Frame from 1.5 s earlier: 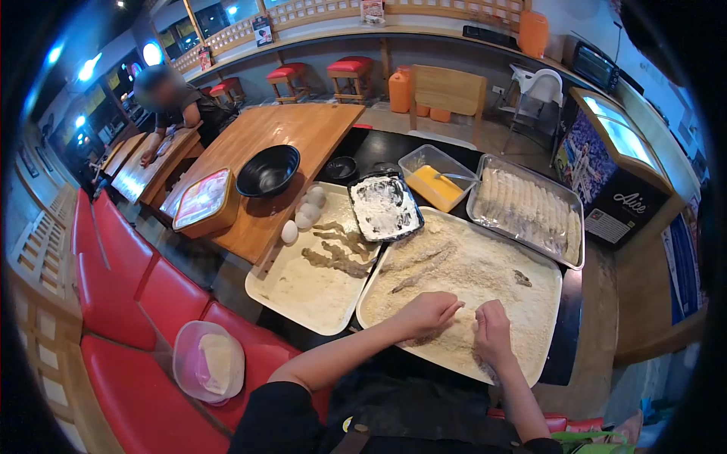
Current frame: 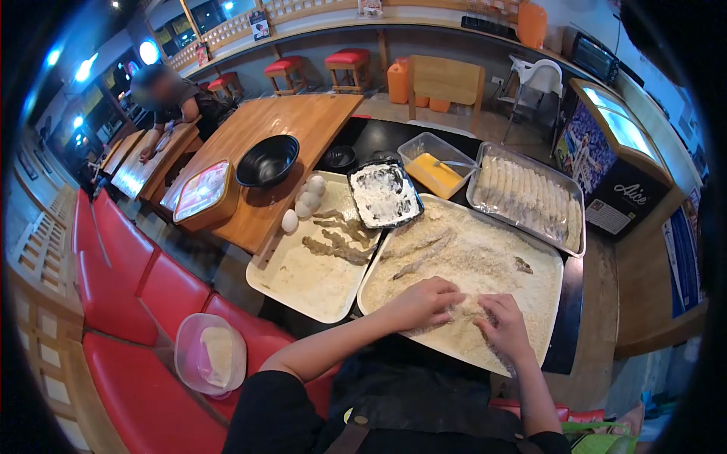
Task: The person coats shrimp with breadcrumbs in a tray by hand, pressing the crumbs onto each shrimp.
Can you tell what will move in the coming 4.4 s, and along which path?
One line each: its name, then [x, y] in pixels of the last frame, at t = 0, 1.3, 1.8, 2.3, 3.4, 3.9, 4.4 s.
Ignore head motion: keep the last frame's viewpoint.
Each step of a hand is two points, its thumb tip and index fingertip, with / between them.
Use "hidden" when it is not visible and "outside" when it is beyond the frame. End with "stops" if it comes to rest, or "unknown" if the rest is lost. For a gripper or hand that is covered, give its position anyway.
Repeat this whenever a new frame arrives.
left hand: [448, 318]/[463, 298] [482, 361]/[505, 350] [484, 325]/[503, 300] [488, 313]/[501, 293] [495, 321]/[511, 295] [486, 318]/[503, 297] [472, 337]/[492, 304]
right hand: [478, 321]/[483, 302] [537, 292]/[538, 277] [545, 291]/[546, 278] stops

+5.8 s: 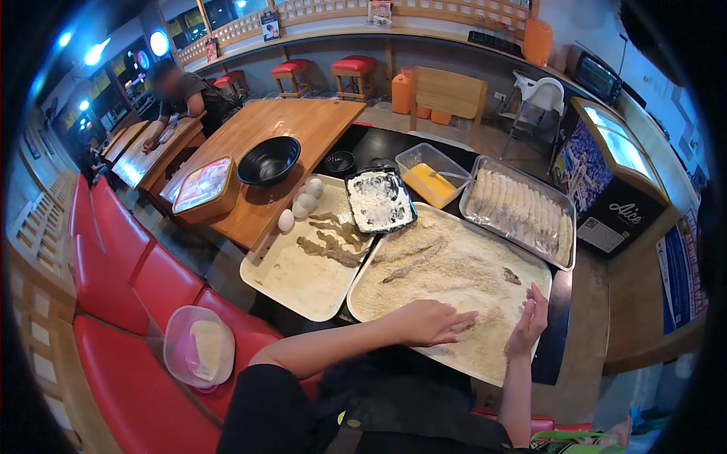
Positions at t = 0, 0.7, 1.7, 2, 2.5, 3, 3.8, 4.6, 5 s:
breadcrumb-coated shrimp: hidden hidden hidden hidden hidden hidden [433, 303] [445, 293] [442, 293]
left hand: [456, 342]/[474, 312] [461, 338]/[481, 309] [436, 338]/[464, 314] [473, 322]/[492, 293] [465, 332]/[496, 311] [460, 316]/[474, 292] [417, 315]/[425, 299] [427, 292]/[434, 283] [402, 324]/[413, 306]
right hand: [532, 300]/[533, 284] [531, 300]/[531, 285] [529, 299]/[531, 284] [529, 298]/[529, 284] [527, 298]/[527, 285] [526, 298]/[526, 286] [456, 318]/[452, 301] [474, 309]/[477, 294] [482, 346]/[497, 315]

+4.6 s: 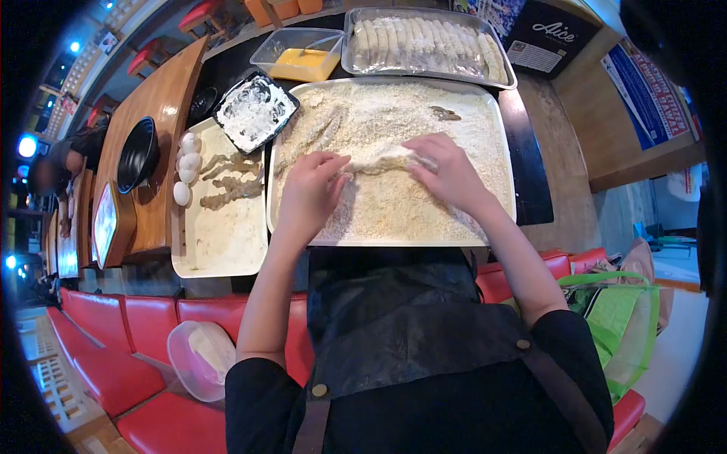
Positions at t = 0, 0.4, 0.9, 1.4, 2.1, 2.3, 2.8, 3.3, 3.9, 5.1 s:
breadcrumb-coated shrimp: [375, 165] [372, 167] [372, 167] [372, 167] [372, 167] [372, 167] [400, 163] [403, 175] [387, 181] [388, 185]
left hand: [344, 176]/[347, 162] [338, 226]/[339, 200] [429, 229]/[434, 180] [430, 206]/[414, 197] [421, 127]/[411, 140] [434, 125]/[428, 135] [382, 177]/[386, 160] [377, 193]/[380, 176] [369, 199]/[374, 173] [362, 201]/[364, 191]
right hand: [413, 169]/[408, 150] [446, 208]/[446, 165] [443, 137]/[440, 124] [462, 132]/[459, 118] [450, 154]/[460, 126] [457, 137]/[450, 107] [411, 176]/[400, 149] [421, 187]/[413, 165] [401, 184]/[392, 167] [413, 188]/[405, 172]

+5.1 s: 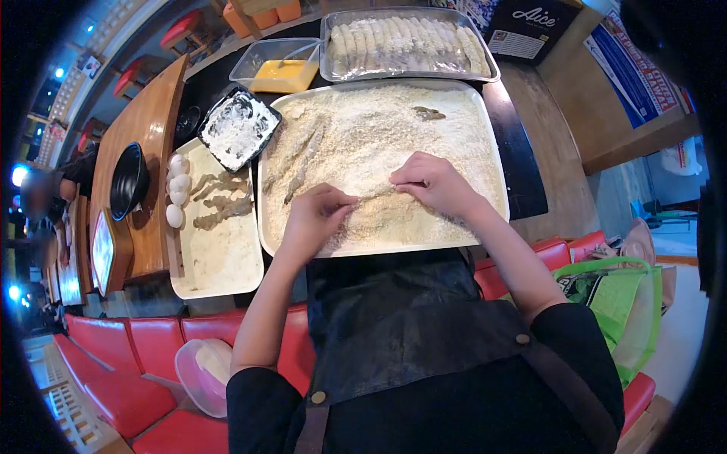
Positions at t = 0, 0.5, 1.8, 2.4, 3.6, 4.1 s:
breadcrumb-coated shrimp: [376, 192] [387, 181] [402, 168] [401, 172] hidden hidden
left hand: [351, 210]/[352, 201] [369, 192]/[377, 169] [398, 175]/[395, 164] [393, 178]/[392, 169] [400, 196]/[395, 145] [409, 199]/[408, 151]
right hand: [402, 193]/[392, 177] [446, 120]/[445, 104] [414, 169]/[401, 156] [408, 173]/[403, 160] [434, 137]/[430, 124] [429, 141]/[424, 130]

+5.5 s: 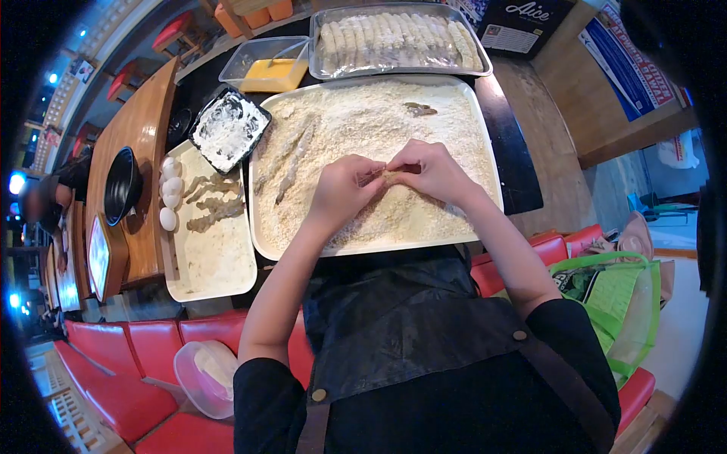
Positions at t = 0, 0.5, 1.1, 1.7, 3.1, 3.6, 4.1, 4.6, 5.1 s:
breadcrumb-coated shrimp: [387, 176] [388, 177] [375, 181] [360, 191] [325, 112] [270, 152] stops
breadcrumb-coated shrimp: hidden hidden hidden hidden hidden [414, 108] [416, 108] [380, 118] [357, 105]
left hand: [382, 178]/[382, 167] [378, 179]/[377, 169] [369, 191]/[370, 174] [341, 211]/[339, 191] [313, 84]/[310, 72] [262, 167]/[260, 157] [353, 201]/[357, 185] [363, 154]/[359, 129] [351, 95]/[343, 87]
right hand: [394, 180]/[389, 167] [399, 184]/[393, 169] [389, 186]/[382, 171] [383, 189]/[373, 177] [423, 137]/[416, 126] [428, 129]/[425, 115] [426, 121]/[427, 116] [400, 115]/[402, 107] [408, 124]/[410, 112]

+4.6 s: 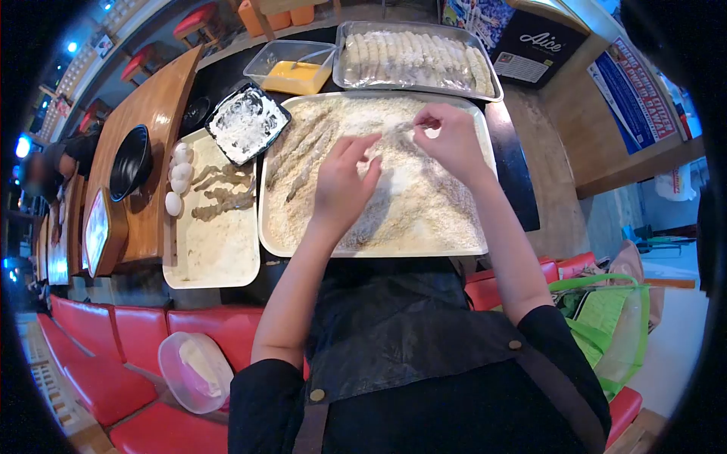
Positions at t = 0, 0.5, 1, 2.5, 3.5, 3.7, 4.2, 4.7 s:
breadcrumb-coated shrimp: [398, 131] [379, 115] [409, 93] [400, 173] [399, 181] [395, 183] [376, 182] [354, 182]
left hand: [379, 162]/[379, 137] [375, 105]/[368, 97] [414, 93]/[404, 86] [341, 169]/[360, 150] [384, 191]/[395, 168] [378, 189]/[390, 170] [363, 190]/[376, 171] [344, 185]/[353, 169]
right hand: [416, 129]/[419, 122] [422, 139]/[425, 128] [447, 141]/[444, 134] [439, 153]/[432, 138] [406, 194]/[407, 170] [406, 191]/[402, 174] [386, 187]/[383, 178] [361, 185]/[363, 177]

